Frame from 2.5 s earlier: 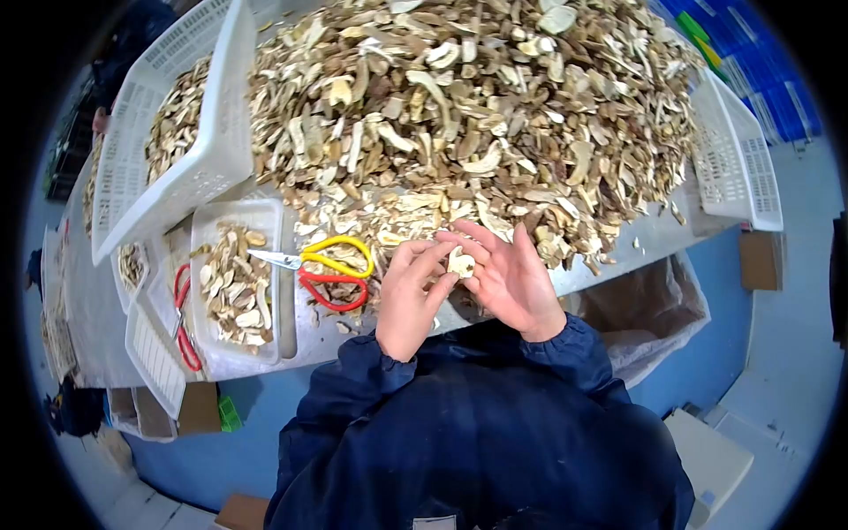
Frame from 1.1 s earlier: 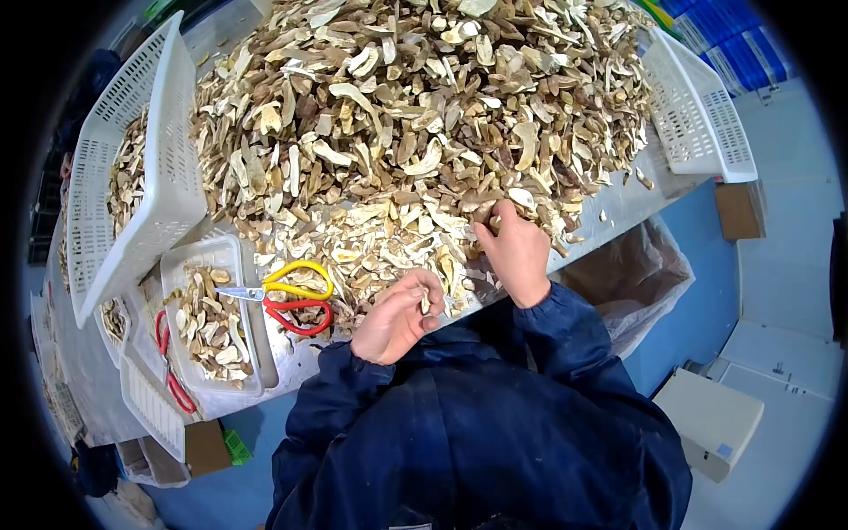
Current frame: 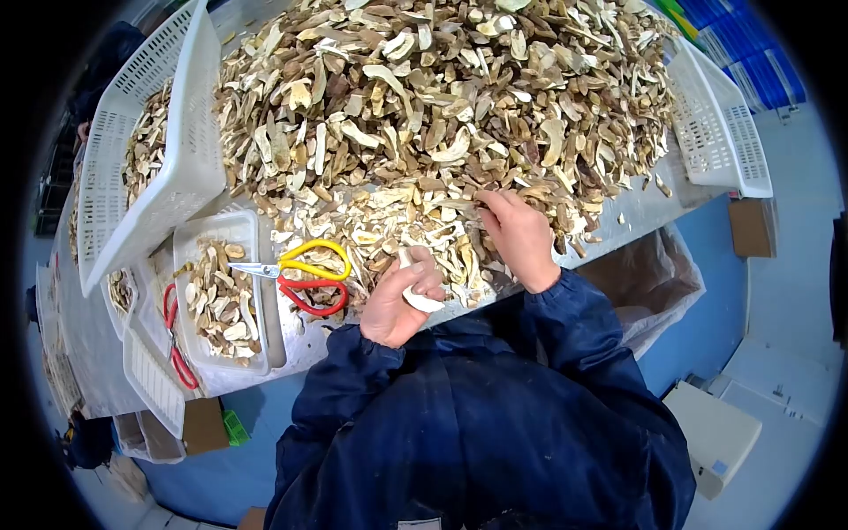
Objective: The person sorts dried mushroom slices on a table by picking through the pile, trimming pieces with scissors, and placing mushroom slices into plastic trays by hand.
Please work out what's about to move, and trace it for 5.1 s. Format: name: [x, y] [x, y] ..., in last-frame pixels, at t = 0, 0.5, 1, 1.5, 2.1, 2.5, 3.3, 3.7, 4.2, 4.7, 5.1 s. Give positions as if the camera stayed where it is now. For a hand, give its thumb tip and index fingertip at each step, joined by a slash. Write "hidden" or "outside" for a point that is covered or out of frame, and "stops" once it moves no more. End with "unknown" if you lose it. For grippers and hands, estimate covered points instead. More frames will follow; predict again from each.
handful of pale dried mushroom slices: [419, 294] [409, 280] [416, 273] [401, 317] [414, 317] [420, 316] [421, 318] [424, 317] [414, 314] [410, 311] [407, 313]
left hand: [422, 268]/[423, 253] [424, 257]/[427, 241] [439, 264]/[437, 260] [394, 279]/[400, 290] [407, 279]/[419, 266] [417, 276]/[428, 273] [420, 278]/[432, 273] [420, 274]/[434, 274] [413, 272]/[422, 270] [408, 270]/[415, 268] [403, 272]/[410, 268]
right hand: [485, 213]/[484, 194] [455, 239]/[459, 231] [448, 268]/[449, 264] [471, 232]/[454, 229] [485, 249]/[492, 245] [495, 250]/[493, 240] [498, 225]/[503, 224] [499, 230]/[503, 227] [449, 216]/[457, 204] [446, 222]/[458, 211] [473, 216]/[477, 201]

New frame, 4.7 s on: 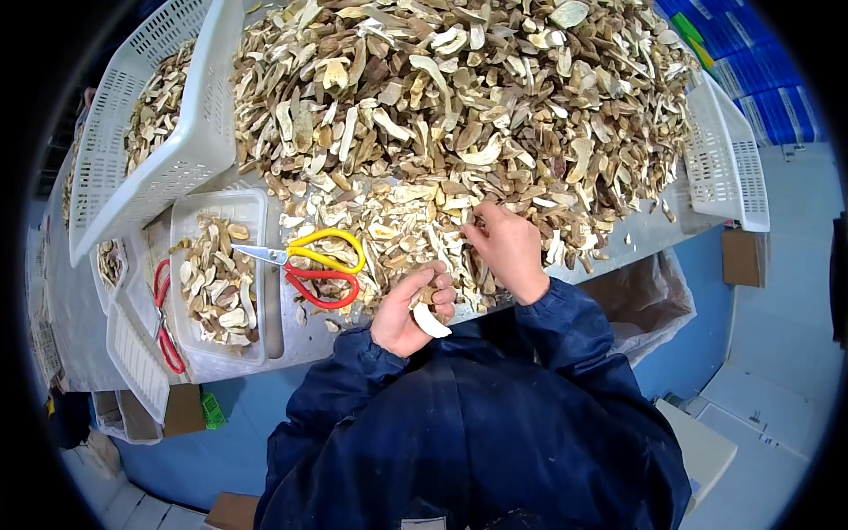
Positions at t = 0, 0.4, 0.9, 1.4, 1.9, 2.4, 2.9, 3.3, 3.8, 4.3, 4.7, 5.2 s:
handful of pale dried mushroom slices: [427, 313] [424, 315] [431, 307] [425, 306] [423, 311] [438, 304] [407, 313] [409, 314] [414, 294] [408, 295] [418, 302] [392, 302]
small white mushroom slice: hidden hidden hidden hidden [475, 238] [462, 278] hidden hidden hidden hidden hidden hidden
left hand: [428, 271]/[436, 269] [424, 273]/[432, 269] [447, 272]/[447, 267] [426, 266]/[439, 265] [432, 270]/[442, 264] [455, 285]/[449, 280] [402, 257]/[404, 266] [399, 259]/[401, 267] [399, 258]/[419, 235] [388, 259]/[407, 230] [404, 266]/[422, 240] [371, 268]/[382, 249]
right hand: [468, 226]/[480, 216] [496, 223]/[502, 209] [461, 282]/[460, 286] [464, 291]/[455, 304] [479, 250]/[485, 251] [461, 283]/[461, 279] [480, 213]/[480, 193] [458, 202]/[458, 192] [461, 209]/[468, 202] [462, 214]/[465, 203] [436, 267]/[444, 261] [444, 220]/[442, 207]

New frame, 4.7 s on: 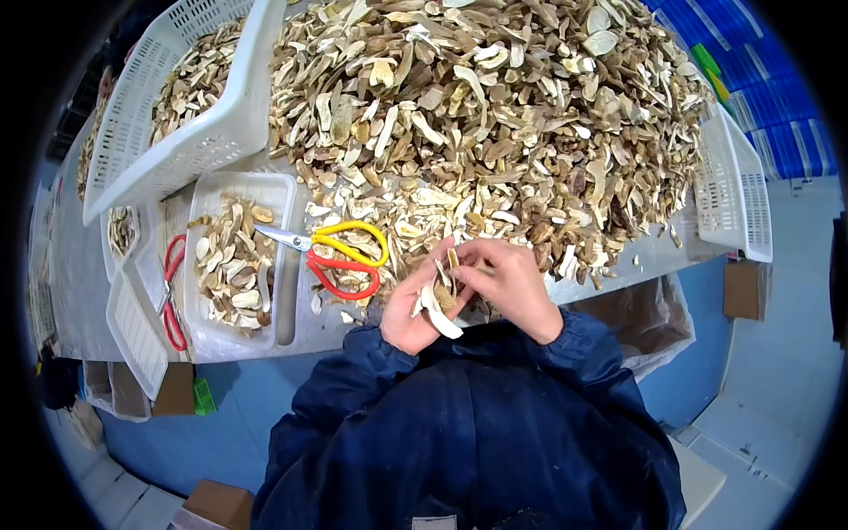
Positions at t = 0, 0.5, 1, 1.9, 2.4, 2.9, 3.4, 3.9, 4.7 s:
handful of pale dried mushroom slices: [439, 299] [414, 296] [429, 303] [433, 302] [438, 324] [422, 322] stops
small bunch of brownish dried mushroom slices: hidden hidden hidden hidden hidden hidden hidden [530, 217] [556, 214]
tan mushroom slice: hidden hidden [447, 235] [444, 247] [460, 279] hidden hidden hidden hidden
left hand: [429, 263]/[448, 240] [397, 262]/[410, 244] [424, 255]/[435, 233] [429, 256]/[432, 238] [451, 281]/[454, 271] [417, 272]/[428, 266] stops
right hand: [461, 266]/[468, 261] [471, 223]/[469, 211] [454, 232]/[453, 231] [456, 262]/[446, 252] [469, 267]/[474, 288] [491, 215]/[507, 213] [481, 230]/[498, 224] [536, 208]/[523, 199] [548, 211]/[541, 206]

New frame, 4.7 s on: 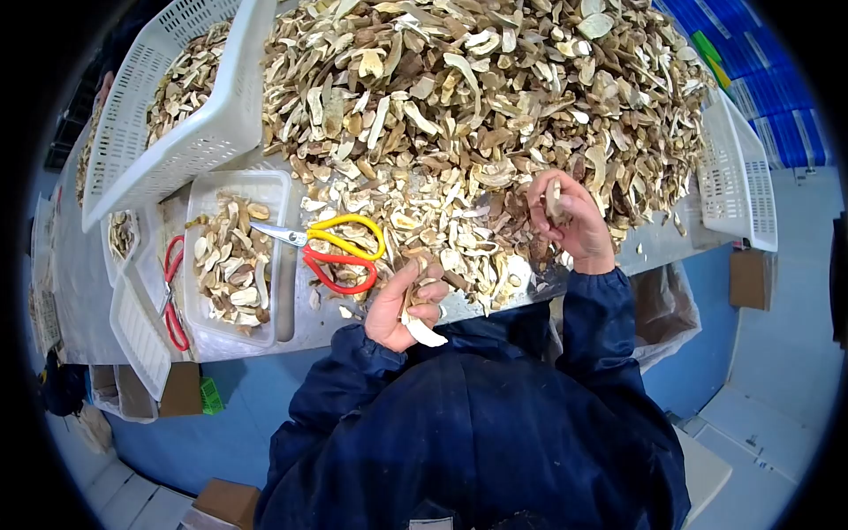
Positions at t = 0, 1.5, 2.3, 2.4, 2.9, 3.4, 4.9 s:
small bunch of brownish dried mushroom slices: [554, 201] hidden hidden hidden hidden [513, 202] hidden
right hand: [546, 198]/[538, 194] [479, 211]/[480, 203] [460, 217]/[457, 204] [458, 214]/[457, 202] [471, 208]/[465, 190] [505, 182]/[495, 183] [423, 195]/[420, 184]

